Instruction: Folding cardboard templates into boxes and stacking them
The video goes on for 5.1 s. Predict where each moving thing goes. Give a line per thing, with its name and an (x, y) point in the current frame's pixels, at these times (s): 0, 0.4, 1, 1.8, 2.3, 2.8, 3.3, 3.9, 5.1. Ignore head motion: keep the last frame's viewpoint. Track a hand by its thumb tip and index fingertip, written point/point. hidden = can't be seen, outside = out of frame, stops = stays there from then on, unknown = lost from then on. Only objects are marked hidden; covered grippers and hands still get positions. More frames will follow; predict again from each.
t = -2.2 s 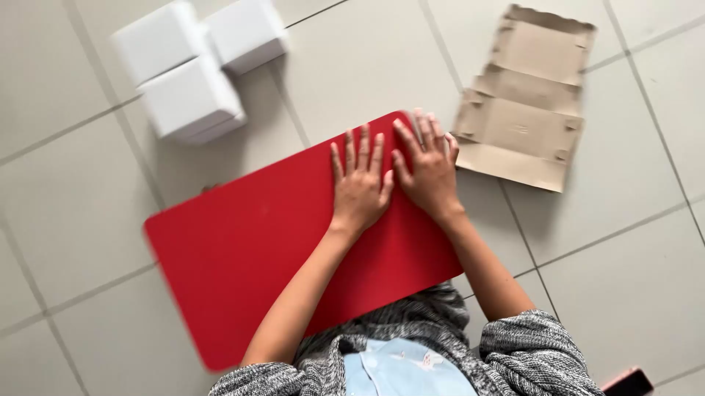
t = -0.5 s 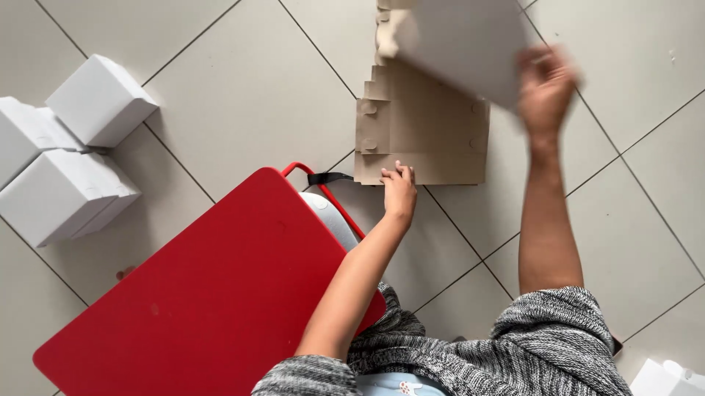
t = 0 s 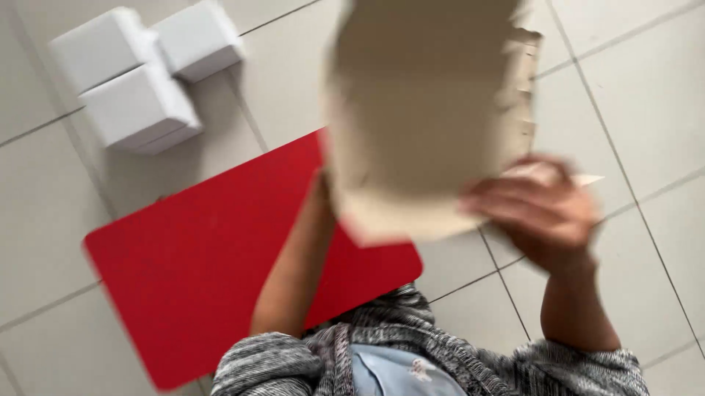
brown and white cardboard box template: (430, 116) (271, 247) (281, 233) (290, 268) (284, 263) (285, 267) (289, 265) (288, 265) (217, 316)
left hand: (350, 125)/(385, 121) (241, 224)/(241, 203) (289, 298)/(285, 267) (253, 295)/(218, 281) (269, 261)/(240, 236) (272, 251)/(246, 225) (291, 247)/(268, 217) (262, 218)/(256, 215) (269, 319)/(256, 316)
right hand: (478, 205)/(475, 210) (308, 330)/(304, 325) (341, 270)/(347, 235) (362, 245)/(366, 219) (330, 247)/(312, 217) (284, 222)/(279, 203) (305, 225)/(299, 197) (318, 207)/(321, 181) (286, 310)/(302, 312)

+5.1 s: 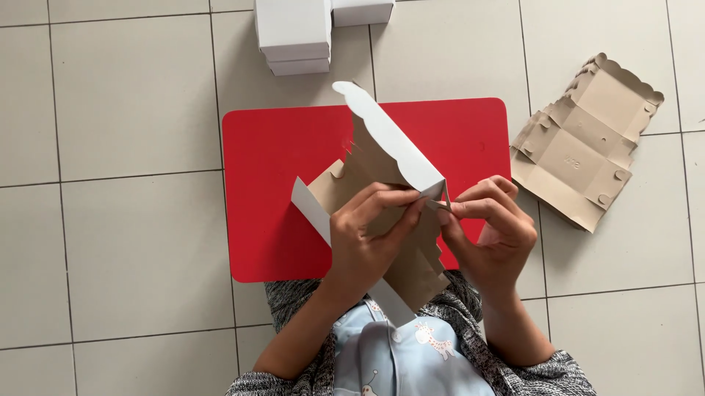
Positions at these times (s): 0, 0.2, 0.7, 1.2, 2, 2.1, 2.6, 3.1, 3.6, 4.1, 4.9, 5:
brown and white cardboard box template: (374, 187) (372, 181) (347, 166) (357, 172) (403, 163) (400, 160) (392, 159) (387, 166) (354, 171) (402, 166) (394, 167) (393, 166)
left hand: (425, 204)/(421, 194) (414, 206)/(417, 199) (413, 208)/(416, 192) (420, 200)/(409, 196) (403, 265)/(395, 184) (401, 230)/(399, 192) (403, 232)/(399, 180) (400, 246)/(397, 179) (388, 225)/(409, 206) (348, 268)/(353, 217) (402, 233)/(405, 209) (403, 240)/(407, 212)
right hand: (430, 207)/(444, 213) (427, 199)/(439, 209) (418, 198)/(423, 197) (412, 211)/(437, 174) (426, 200)/(433, 189) (422, 208)/(431, 200) (420, 197)/(430, 199) (405, 201)/(406, 197) (421, 229)/(411, 185) (379, 248)/(373, 222) (507, 158)/(501, 138) (499, 160)/(497, 132)

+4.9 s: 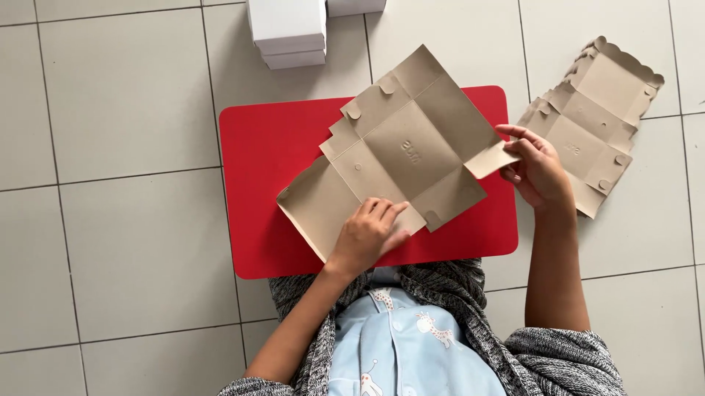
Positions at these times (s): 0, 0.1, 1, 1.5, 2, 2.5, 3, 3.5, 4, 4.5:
brown and white cardboard box template: (391, 160) (391, 160) (349, 178) (340, 167) (344, 171) (341, 172) (339, 173) (341, 167) (326, 184) (313, 186)
left hand: (401, 227)/(404, 203) (402, 234)/(406, 206) (386, 241)/(383, 230) (374, 218)/(372, 216) (386, 222)/(385, 220) (390, 225)/(389, 223) (393, 242)/(396, 209) (388, 216)/(380, 202) (384, 204)/(376, 190) (370, 206)/(373, 203)
right hand: (507, 147)/(501, 127) (499, 151)/(497, 120) (393, 245)/(379, 226) (407, 232)/(413, 228) (395, 223)/(404, 227) (396, 217)/(404, 224) (391, 211)/(399, 208) (399, 199)/(405, 200) (401, 198)/(400, 196) (395, 202)/(391, 200)

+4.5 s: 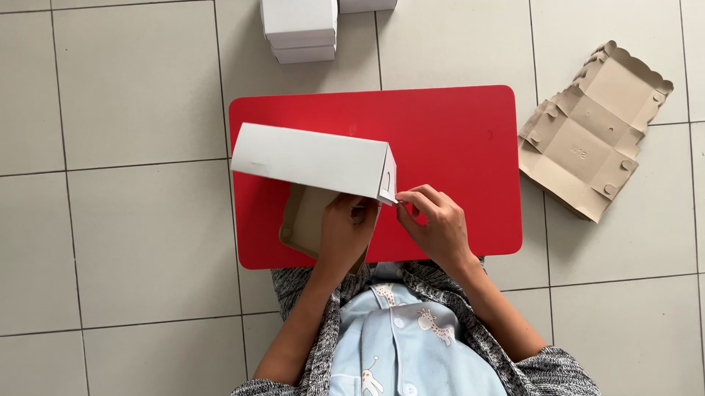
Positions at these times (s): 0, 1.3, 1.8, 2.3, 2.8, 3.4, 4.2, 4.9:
brown and white cardboard box template: (319, 181) (384, 197) (386, 191) (386, 189) (390, 186) (371, 204) (370, 201) (375, 193)
left hand: (377, 203)/(379, 201) (374, 231)/(382, 220) (395, 214)/(405, 201) (346, 154)/(383, 162) (363, 176)/(369, 181) (385, 204)/(386, 204) (393, 202)/(397, 199) (419, 236)/(403, 204)
right hand: (401, 201)/(398, 199) (475, 225)/(429, 165) (427, 201)/(431, 165) (426, 197)/(425, 164) (453, 173)/(438, 153) (391, 204)/(402, 185) (389, 190)/(392, 189) (394, 194)/(394, 173)

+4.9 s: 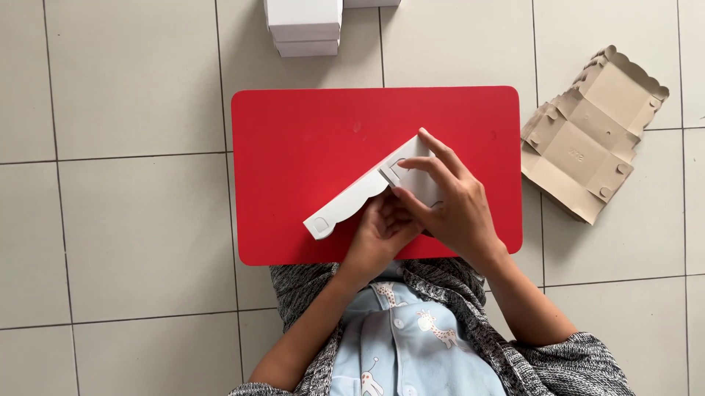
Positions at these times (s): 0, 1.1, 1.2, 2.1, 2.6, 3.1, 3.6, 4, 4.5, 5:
brown and white cardboard box template: (380, 185) (391, 183) (390, 181) (386, 181) (399, 164) (410, 216) (410, 194) (407, 193) (396, 166) (393, 164)
left hand: (423, 228)/(408, 197) (417, 208)/(416, 188) (416, 208)/(415, 188) (415, 209)/(413, 189) (382, 253)/(392, 226) (355, 210)/(372, 201) (386, 196)/(376, 148) (398, 209)/(376, 142) (415, 215)/(436, 183) (382, 201)/(371, 168)
right hand: (400, 186)/(401, 164) (436, 195)/(441, 197) (435, 193)/(440, 198) (425, 200)/(431, 203) (450, 192)/(456, 163) (443, 176)/(447, 159) (417, 283)/(413, 219) (423, 265)/(429, 196) (464, 173)/(459, 155) (441, 175)/(448, 159)

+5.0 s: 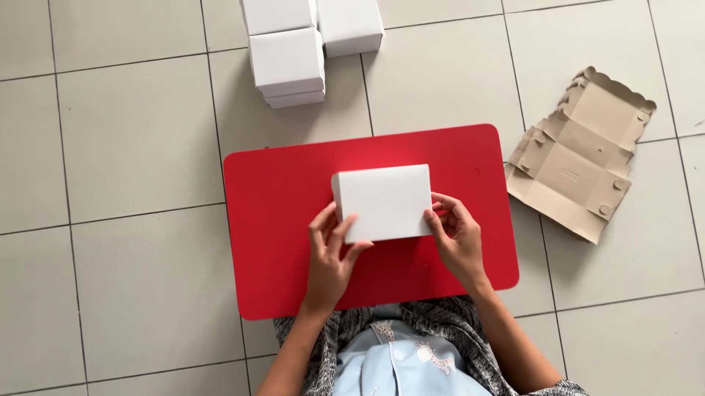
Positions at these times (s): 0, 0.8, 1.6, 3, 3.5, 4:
brown and white cardboard box template: (382, 204) (364, 73) (356, 78) (332, 66) stops
brown and white cardboard template with a punched hole: (582, 153) (582, 153) (582, 153) (579, 140) outside (353, 185)
left hand: (372, 243)/(358, 214) (357, 116)/(350, 87) (359, 132)/(356, 115) (492, 218)/(496, 212) (524, 197)/(516, 190) (293, 146)/(307, 149)
right hand: (425, 213)/(430, 197) (397, 83)/(402, 73) (388, 99)/(389, 73) (562, 203)/(557, 193) outside (393, 261)/(384, 253)

